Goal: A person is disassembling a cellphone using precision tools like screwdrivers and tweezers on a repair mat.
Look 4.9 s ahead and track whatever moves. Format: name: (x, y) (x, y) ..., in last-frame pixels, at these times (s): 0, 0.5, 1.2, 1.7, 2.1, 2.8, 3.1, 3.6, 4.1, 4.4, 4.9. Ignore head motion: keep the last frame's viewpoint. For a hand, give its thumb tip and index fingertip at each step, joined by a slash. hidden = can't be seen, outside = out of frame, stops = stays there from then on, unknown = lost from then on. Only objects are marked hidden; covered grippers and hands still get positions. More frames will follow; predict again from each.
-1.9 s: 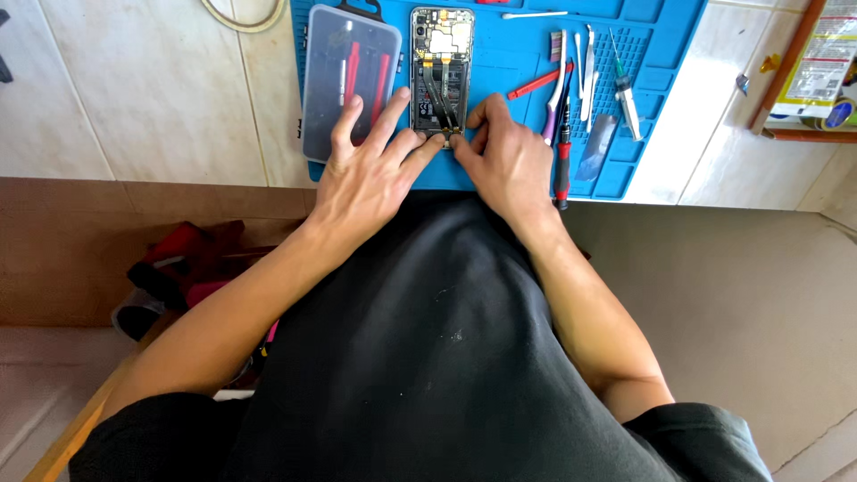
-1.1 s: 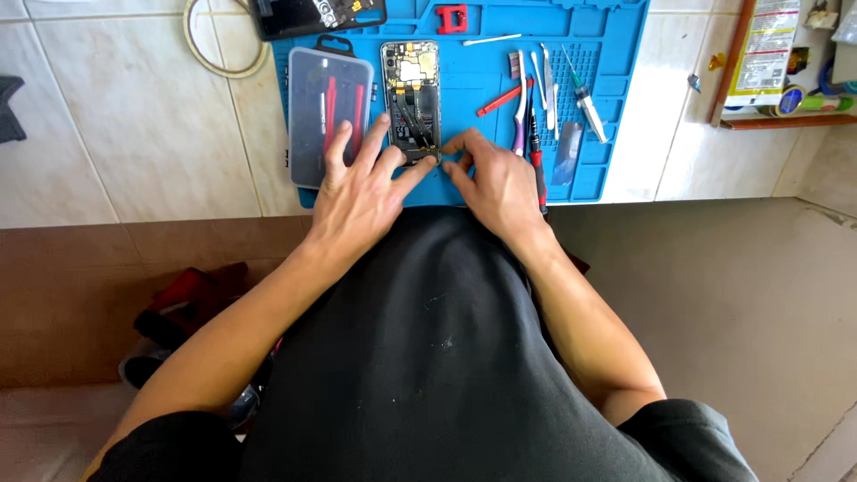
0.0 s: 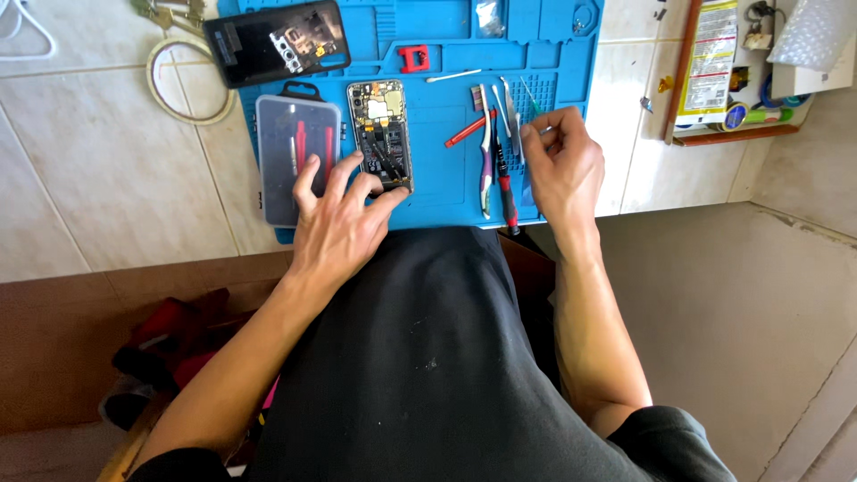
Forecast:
black curved tweezers: (510, 107) (510, 107) (501, 110) (508, 122) (490, 117) (464, 61) (461, 62) (460, 63) (459, 67) stops
purple and white toothbrush: (486, 150) (488, 148) (473, 154) (464, 143) stops
left hand: (382, 204)/(401, 192) (355, 184)/(341, 132) (339, 177)/(317, 134) (373, 190)/(391, 185) (371, 198)/(403, 192) (384, 194)/(395, 185) (380, 185)/(391, 184) (377, 182)/(388, 185) stops
right hand: (529, 133)/(535, 131) (497, 141)/(506, 136) (493, 145)/(509, 140) (510, 136)/(519, 140) (494, 119)/(498, 112) (464, 66)/(468, 56) (459, 67)/(461, 60) (459, 70)/(462, 64) (460, 73)/(462, 70) (459, 74)/(460, 69) (464, 77)/(464, 76)

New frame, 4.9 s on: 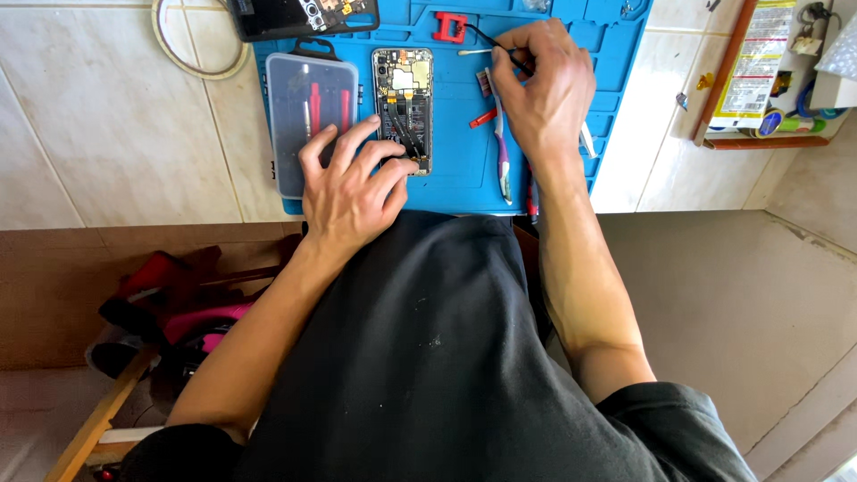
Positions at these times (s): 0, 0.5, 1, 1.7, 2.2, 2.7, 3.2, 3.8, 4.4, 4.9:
black curved tweezers: (503, 50) (500, 51) (501, 55) (496, 60) (491, 132) (490, 133) (492, 133) (448, 166) (388, 148) (423, 131)
red and black precision screwdriver: (533, 198) (533, 198) (533, 198) (533, 198) (533, 198) (533, 198) (533, 198) (533, 198) (537, 170) (570, 159)
left hand: (396, 160)/(411, 166) (396, 161)/(412, 165) (394, 160)/(411, 166) (396, 160)/(409, 166) (401, 166)/(407, 169) (401, 166)/(407, 170) (400, 167)/(409, 171) (450, 184)/(457, 160) (381, 159)/(387, 145) (421, 138)/(422, 129)
right hand: (502, 55)/(503, 54) (498, 56)/(500, 51) (500, 59)/(502, 61) (505, 70)/(506, 72) (486, 133)/(491, 126) (491, 136)/(496, 129) (490, 137)/(496, 131) (449, 167)/(459, 171) (525, 192)/(548, 192) (565, 166)/(584, 156)

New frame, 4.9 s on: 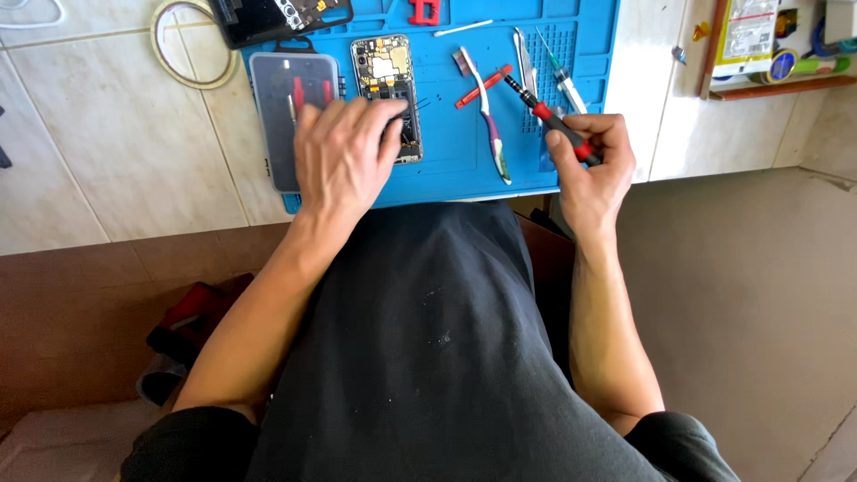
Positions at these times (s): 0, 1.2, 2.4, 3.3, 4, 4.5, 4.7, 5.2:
black curved tweezers: (399, 111) (419, 112) (409, 151) (411, 149) stops
red and black precision screwdriver: (549, 119) (552, 115) (599, 144) (595, 140) stops
left hand: (397, 118)/(398, 109) (412, 115)/(414, 115) (379, 147)/(394, 138) (380, 144)/(396, 134) (382, 149)/(398, 134) (384, 147)/(398, 134) (383, 147)/(399, 135) (384, 137)/(398, 130)
right hand: (552, 133)/(569, 120) (545, 124)/(562, 112) (632, 165)/(624, 135) (628, 161)/(619, 130) (623, 162)/(613, 133) stops

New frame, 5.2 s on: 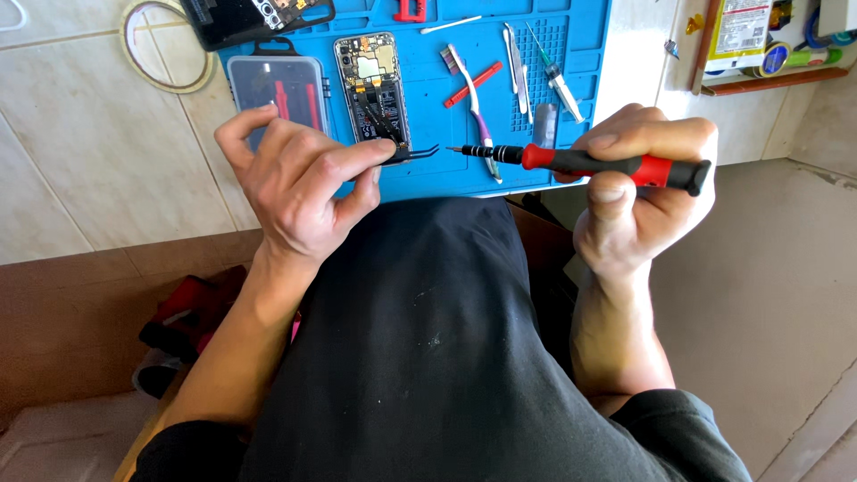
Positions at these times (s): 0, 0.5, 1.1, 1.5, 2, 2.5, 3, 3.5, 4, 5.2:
black curved tweezers: (399, 157) (381, 131) (410, 108) (418, 111) (418, 114) (414, 133) (411, 140) stops
red and black precision screwdriver: (584, 162) (559, 135) (536, 133) (536, 136) (534, 132) (583, 167) (587, 181) (582, 177) (581, 176) (571, 176)
left hand: (371, 150)/(384, 141) (369, 125)/(377, 122) (405, 100)/(408, 97) (406, 91)/(417, 105) (413, 97)/(412, 104) (386, 125)/(398, 120) (388, 134)/(398, 127) stops
right hand: (612, 185)/(607, 148) (584, 127)/(577, 123) (548, 133)/(551, 129) (545, 136)/(548, 131) (547, 135)/(550, 128) (631, 181)/(617, 164) (629, 201)/(624, 177) (619, 198)/(618, 178) (610, 197)/(617, 174) (599, 199)/(605, 175)

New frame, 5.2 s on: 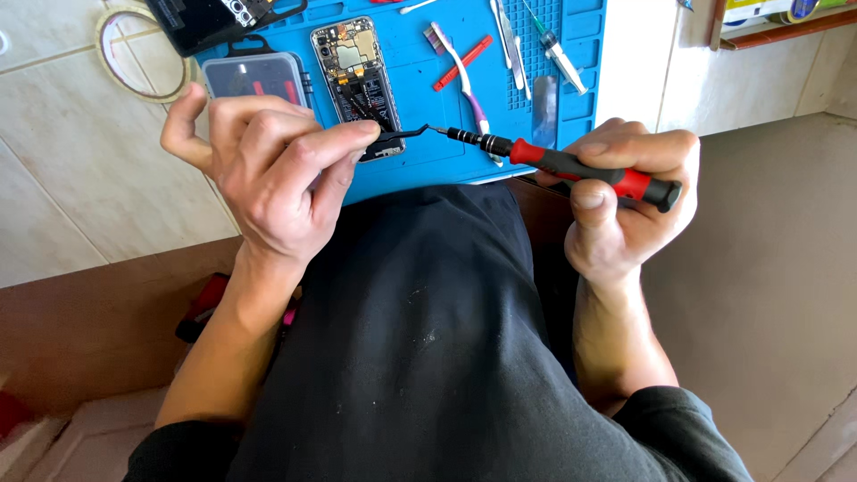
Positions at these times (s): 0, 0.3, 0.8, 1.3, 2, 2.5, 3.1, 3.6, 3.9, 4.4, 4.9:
black curved tweezers: (386, 137) (389, 135) (395, 112) (415, 97) (410, 115) (380, 115) (380, 135) (369, 129) (367, 130) (366, 135) (371, 140)
red and black precision screwdriver: (560, 163) (556, 169) (554, 129) (593, 106) (603, 110) (586, 129) (538, 138) (530, 131) (532, 133) (536, 141) (529, 156)
left hand: (357, 134)/(371, 123) (365, 134)/(375, 123) (387, 102)/(383, 103) (415, 86)/(418, 85) (436, 98)/(444, 94) (383, 118)/(384, 107) (437, 141)/(447, 122) (429, 137)/(429, 119) (427, 135)/(426, 122) (427, 138)/(428, 125) (414, 121)/(413, 123)
right hand: (589, 190)/(600, 158) (575, 193)/(592, 163) (561, 142)/(573, 131) (620, 114)/(619, 119) (615, 117)/(617, 117) (635, 127)/(615, 138) (584, 125)/(573, 143) (581, 121)/(562, 123) (585, 124)/(565, 124) (590, 132)/(573, 129) (548, 159)/(560, 149)

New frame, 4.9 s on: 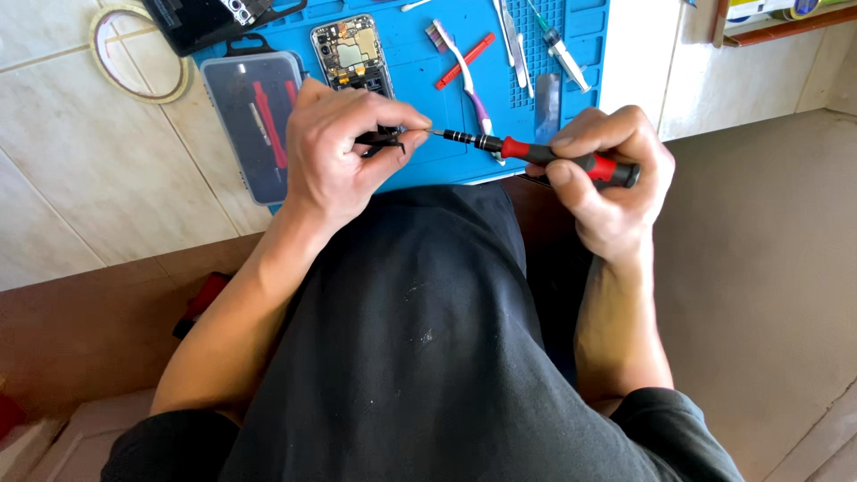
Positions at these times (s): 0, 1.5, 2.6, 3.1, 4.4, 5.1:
black curved tweezers: (378, 139) (381, 170) (382, 182) (388, 167) (323, 177) (381, 166)
red and black precision screwdriver: (538, 154) (512, 139) (505, 143) (496, 150) (503, 132) (496, 145)
left hand: (421, 120)/(421, 121) (372, 178)/(375, 164) (373, 195)/(375, 193) (383, 171)/(374, 160) (323, 186)/(317, 172) (377, 169)/(379, 170)
right hand: (558, 157)/(570, 147) (524, 146)/(535, 127) (513, 157)/(526, 130) (503, 163)/(513, 135) (521, 141)/(527, 114) (508, 150)/(515, 124)

